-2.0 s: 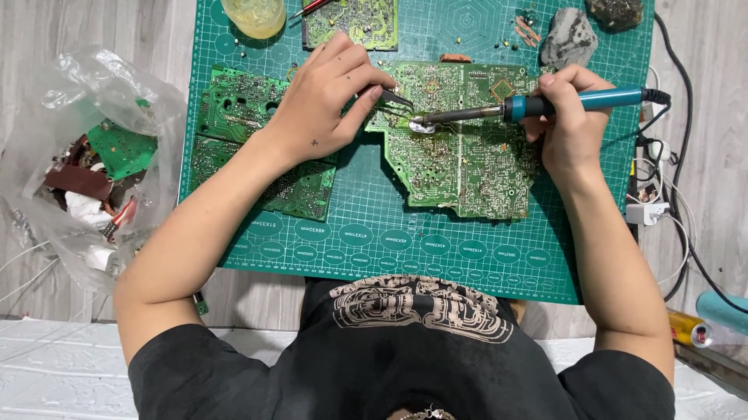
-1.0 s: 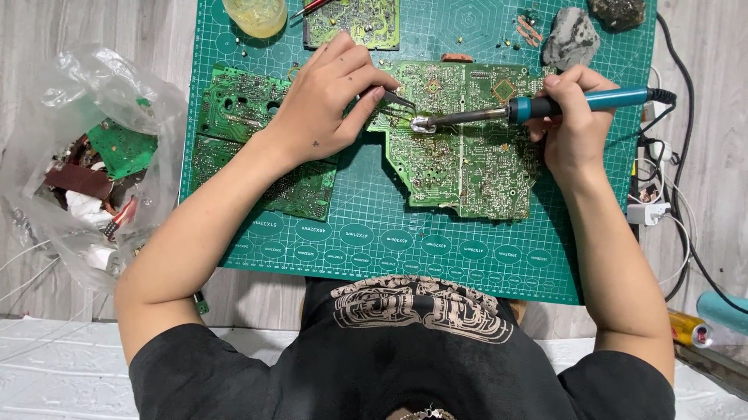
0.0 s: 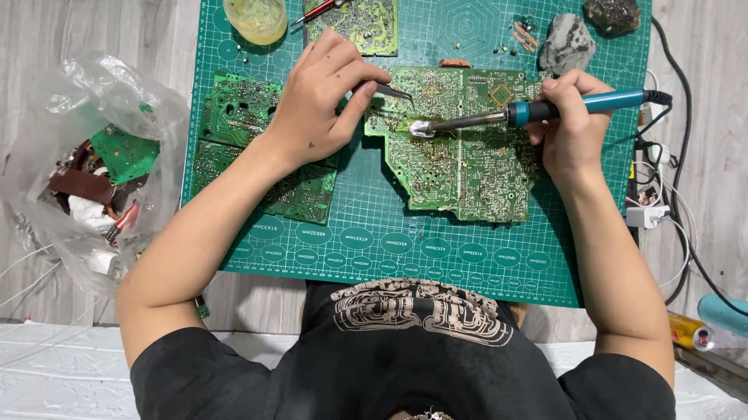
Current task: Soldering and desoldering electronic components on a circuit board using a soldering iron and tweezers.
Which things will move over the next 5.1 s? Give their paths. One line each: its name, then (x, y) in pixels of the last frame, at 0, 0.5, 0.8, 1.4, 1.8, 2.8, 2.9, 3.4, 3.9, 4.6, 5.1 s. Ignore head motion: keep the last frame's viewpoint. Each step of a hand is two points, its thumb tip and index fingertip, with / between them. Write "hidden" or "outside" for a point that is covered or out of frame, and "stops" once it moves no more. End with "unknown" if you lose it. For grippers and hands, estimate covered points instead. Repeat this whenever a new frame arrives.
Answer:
teal soldering iron: (534, 111) (536, 108) (539, 108) (541, 109) (536, 114) (531, 112) (532, 111) (529, 113) (534, 109) (551, 107) (556, 108)
right hand: (547, 81)/(551, 104) (548, 80)/(554, 105) (553, 80)/(559, 107) (556, 81)/(561, 104) (548, 83)/(553, 108) (544, 81)/(547, 105) (545, 80)/(549, 107) (542, 82)/(545, 110) (549, 79)/(555, 106) (567, 78)/(573, 103) (570, 79)/(577, 103)

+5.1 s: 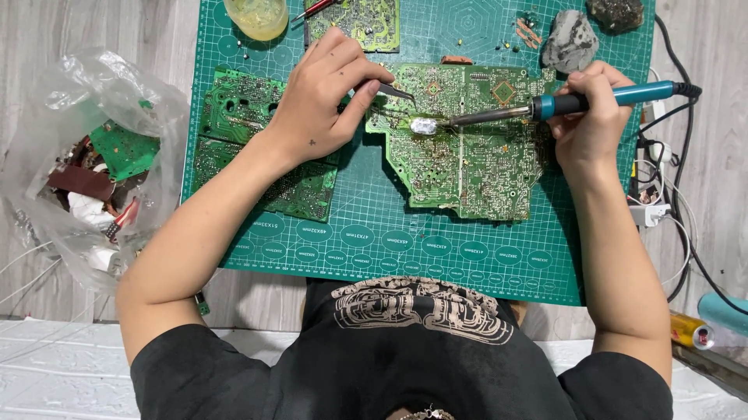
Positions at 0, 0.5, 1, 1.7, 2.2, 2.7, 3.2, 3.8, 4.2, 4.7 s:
teal soldering iron: (559, 105) (554, 104) (563, 98) (602, 91) (574, 105) (564, 101) (567, 95) (575, 100) stops
curved black tweezers: (390, 90) (391, 90) (395, 77) (401, 59) (370, 61) (374, 69) (382, 76) stops
left hand: (378, 81)/(384, 78) (379, 82)/(385, 79) (393, 124)/(442, 131) (369, 73)/(395, 49) (364, 68)/(378, 51) (364, 76)/(377, 63) (370, 85)/(384, 72) (369, 83)/(385, 69) (371, 84)/(378, 67) (370, 84)/(376, 68)
right hand: (573, 76)/(580, 100) (569, 75)/(570, 98) (578, 70)/(581, 92) (625, 57)/(623, 75) (595, 63)/(585, 91) (576, 63)/(570, 85) (581, 53)/(576, 80) (592, 54)/(584, 81) stops

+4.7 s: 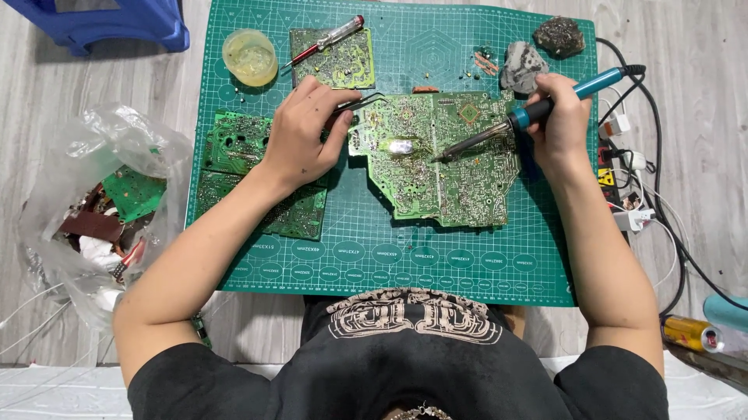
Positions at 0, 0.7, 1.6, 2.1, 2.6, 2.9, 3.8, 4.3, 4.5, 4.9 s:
teal soldering iron: (532, 113) (531, 112) (535, 114) (521, 120) (515, 119) stops
left hand: (351, 111)/(355, 98) (352, 113)/(356, 98) (353, 114)/(357, 99) (372, 144)/(386, 139) (372, 138)/(388, 136) (376, 140)/(389, 138) (375, 138)/(384, 136) stops
right hand: (538, 78)/(538, 93) (537, 79)/(537, 88) (546, 91)/(538, 84) (529, 90)/(527, 91) (522, 88)/(521, 91) (523, 83)/(520, 91) (523, 79)/(520, 93) (522, 91)/(516, 93) stops

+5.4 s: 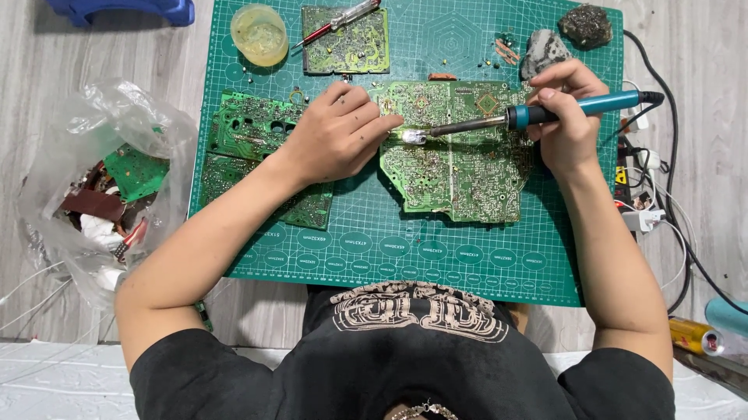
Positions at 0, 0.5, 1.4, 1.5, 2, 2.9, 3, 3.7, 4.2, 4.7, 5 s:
right hand: (542, 90)/(536, 87) (546, 86)/(540, 84) (546, 72)/(539, 87) (546, 72)/(539, 87) (544, 72)/(542, 87) stops

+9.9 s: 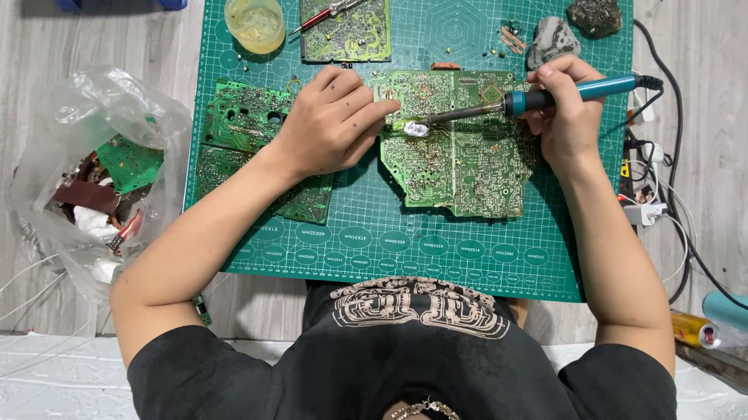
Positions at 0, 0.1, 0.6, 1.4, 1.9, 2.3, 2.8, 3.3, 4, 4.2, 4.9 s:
teal soldering iron: (529, 100) (531, 100) (528, 105) (557, 96) (564, 96) (562, 98) (564, 97) (567, 99) (551, 105) stops
left hand: (386, 114)/(393, 105) (387, 116)/(394, 107) (387, 116)/(394, 107) (387, 115)/(393, 104) (378, 109)/(389, 92) stops
right hand: (541, 66)/(538, 83) (542, 67)/(538, 83) (539, 71)/(534, 86) (579, 53)/(569, 78) (583, 50)/(573, 80) (583, 52)/(577, 76) (587, 52)/(581, 72) (590, 51)/(578, 84) (569, 59)/(557, 88) stops

